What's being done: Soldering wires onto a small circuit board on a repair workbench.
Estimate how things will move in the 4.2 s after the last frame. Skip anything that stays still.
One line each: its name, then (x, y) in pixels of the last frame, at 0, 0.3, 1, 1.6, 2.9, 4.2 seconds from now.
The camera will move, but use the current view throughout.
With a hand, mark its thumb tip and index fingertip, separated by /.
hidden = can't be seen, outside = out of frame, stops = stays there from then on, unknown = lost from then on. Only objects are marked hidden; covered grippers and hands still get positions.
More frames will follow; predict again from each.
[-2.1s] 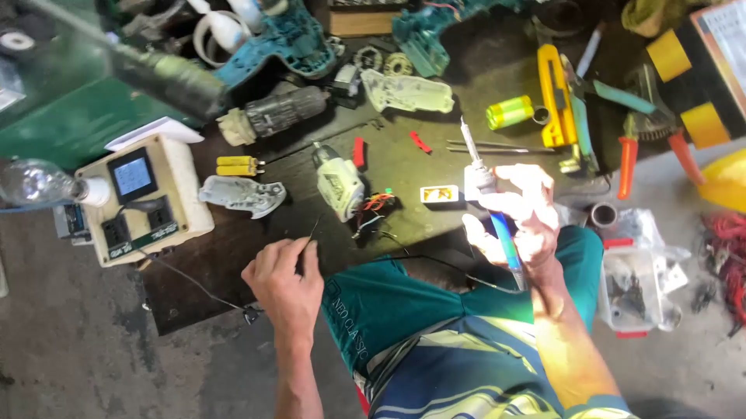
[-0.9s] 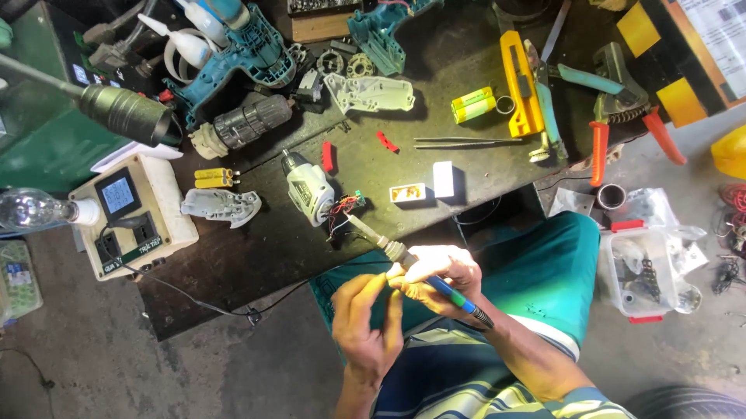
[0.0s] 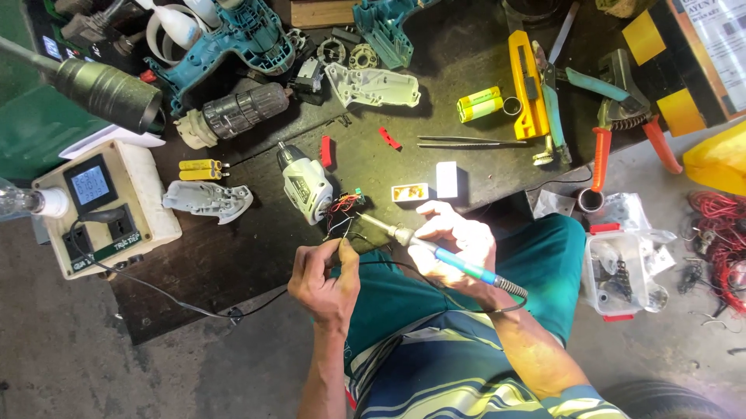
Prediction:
blue-handled soldering iron: (434, 250) (429, 248) (427, 247) (427, 247) (429, 246) (489, 238)
thin piece of solder wire: (346, 233) (348, 232) (348, 232) (349, 231) (351, 228) (263, 237)
left hand: (340, 240)/(341, 242) (340, 239)/(342, 243) (343, 238)/(345, 241) (344, 237)/(346, 240) (346, 234)/(348, 238) (266, 239)/(263, 238)
right hand: (430, 252)/(425, 240) (420, 255)/(417, 241) (410, 256)/(415, 240) (411, 253)/(416, 239) (409, 254)/(419, 238) (496, 228)/(477, 217)

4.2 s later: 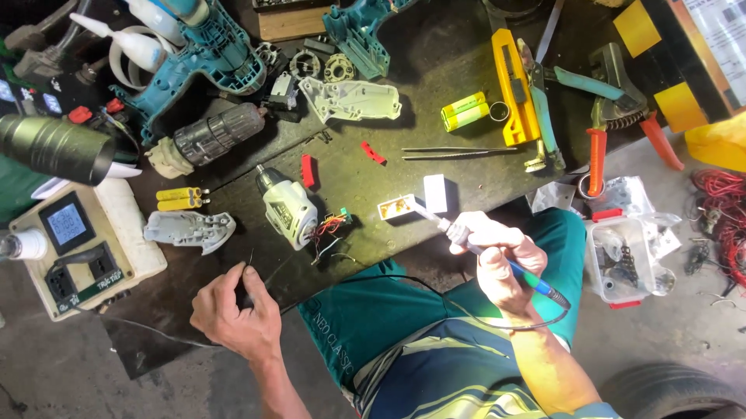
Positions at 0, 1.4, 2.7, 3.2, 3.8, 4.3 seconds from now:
blue-handled soldering iron: (481, 250) (478, 243) (357, 221) (360, 225) (354, 219) (361, 221)
thin piece of solder wire: (248, 263) (243, 285) stops
left hand: (248, 270)/(246, 266) (302, 290)/(290, 285) (323, 254)/(315, 226) (323, 247)/(317, 245) (326, 234)/(325, 231) (334, 230)/(324, 214)
right hand: (487, 239)/(467, 228) (460, 232)/(450, 238) (348, 237)/(335, 214) (353, 244)/(343, 215) (348, 231)/(336, 209) (352, 238)/(343, 215)

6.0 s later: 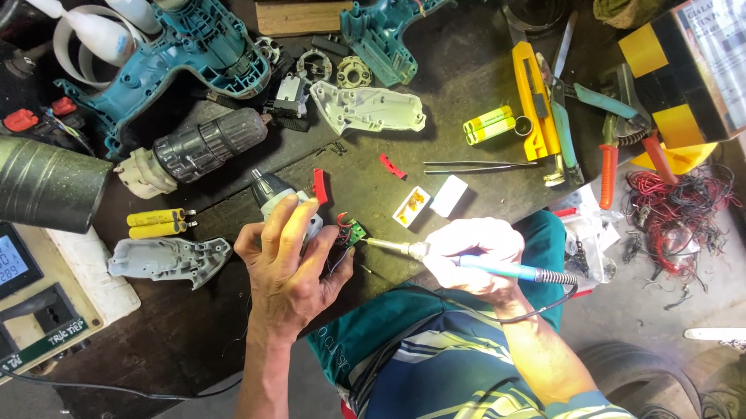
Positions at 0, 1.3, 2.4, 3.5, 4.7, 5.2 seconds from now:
right hand: (462, 247)/(440, 255) (419, 242)/(429, 247) (418, 255)/(427, 250) (425, 257)/(425, 239) (442, 259)/(434, 243) (431, 260)/(430, 259)

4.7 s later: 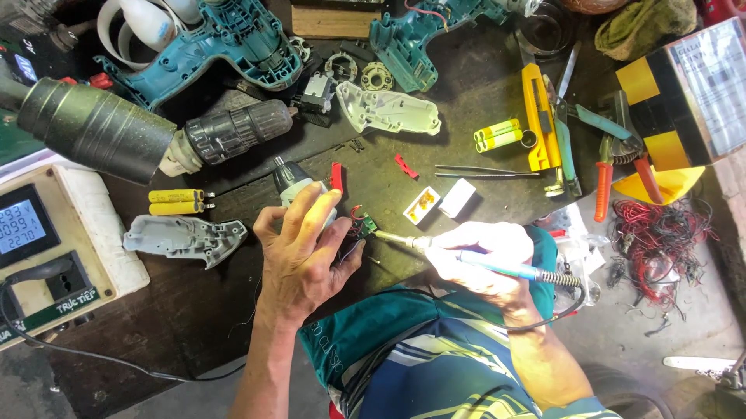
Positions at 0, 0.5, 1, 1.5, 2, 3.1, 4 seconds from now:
blue-handled soldering iron: (460, 255) (459, 262) (458, 269) (457, 264) (462, 248) (500, 274) (508, 261)
left hand: (365, 238)/(346, 225) (366, 238)/(346, 226) (362, 239)/(343, 229) (361, 238)/(343, 229) (361, 236)/(345, 228) (357, 244)/(348, 223) (359, 247)/(353, 248)
right hand: (450, 257)/(442, 243) (440, 256)/(439, 257) (486, 252)/(439, 258) (479, 248)/(439, 251) (440, 255)/(436, 238) (488, 273)/(486, 260) (494, 262)/(489, 243)

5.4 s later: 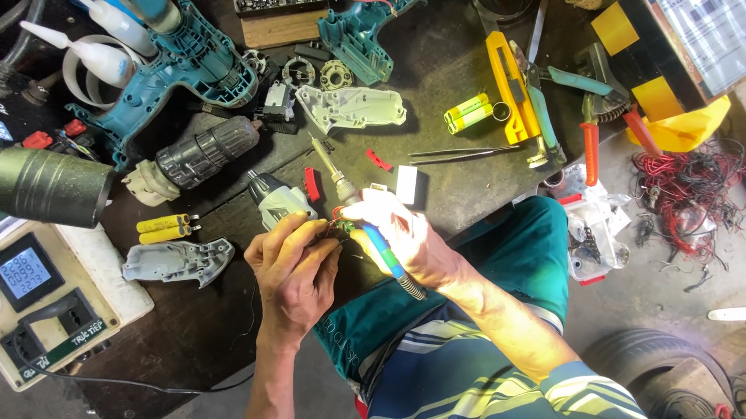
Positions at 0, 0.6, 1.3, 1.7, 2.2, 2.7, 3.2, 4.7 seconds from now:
blue-handled soldering iron: (365, 223) (365, 218) (362, 221) (413, 225) (367, 219) (367, 214) stops
white cordless screwdriver body: (281, 206) (281, 205) (282, 204) (284, 204) (288, 208) (294, 225) stops
small green circuit board with wires: (343, 227) (342, 226) (341, 220) (349, 221) (350, 217) stops
left hand: (340, 243)/(337, 241) (341, 244)/(339, 244) (341, 241)/(342, 242) (344, 240)/(345, 238) (355, 261)/(329, 221) (315, 257)/(314, 207) (364, 240)/(342, 233) (343, 220)/(351, 226)
right hand: (358, 236)/(352, 210) (354, 238)/(352, 200) (353, 240)/(357, 207) (388, 237)/(396, 219) (367, 226)/(365, 203) (362, 234)/(359, 202) (386, 211)/(351, 202) (366, 232)/(357, 196)

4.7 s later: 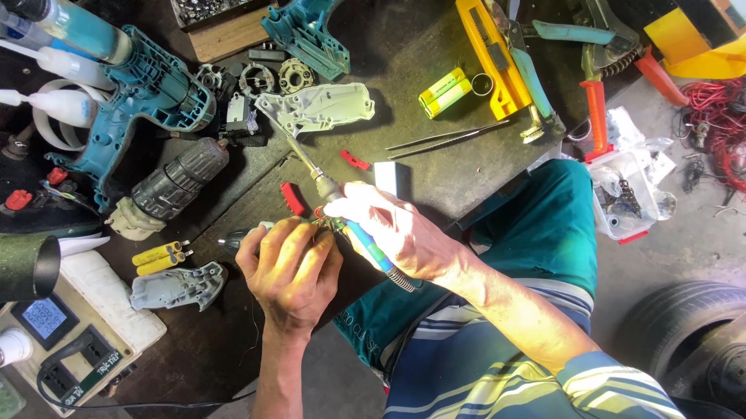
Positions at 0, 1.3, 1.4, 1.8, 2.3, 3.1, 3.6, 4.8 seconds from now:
blue-handled soldering iron: (345, 216) (364, 246) (370, 248) (387, 253) (361, 235) (476, 252) (442, 254) (401, 289)
right hand: (352, 238)/(334, 205) (365, 264)/(357, 245) (363, 268)/(363, 248) (376, 268)/(372, 258) (357, 259)/(352, 231) (455, 279)/(461, 267) (409, 251)/(418, 245) (383, 286)/(389, 275)

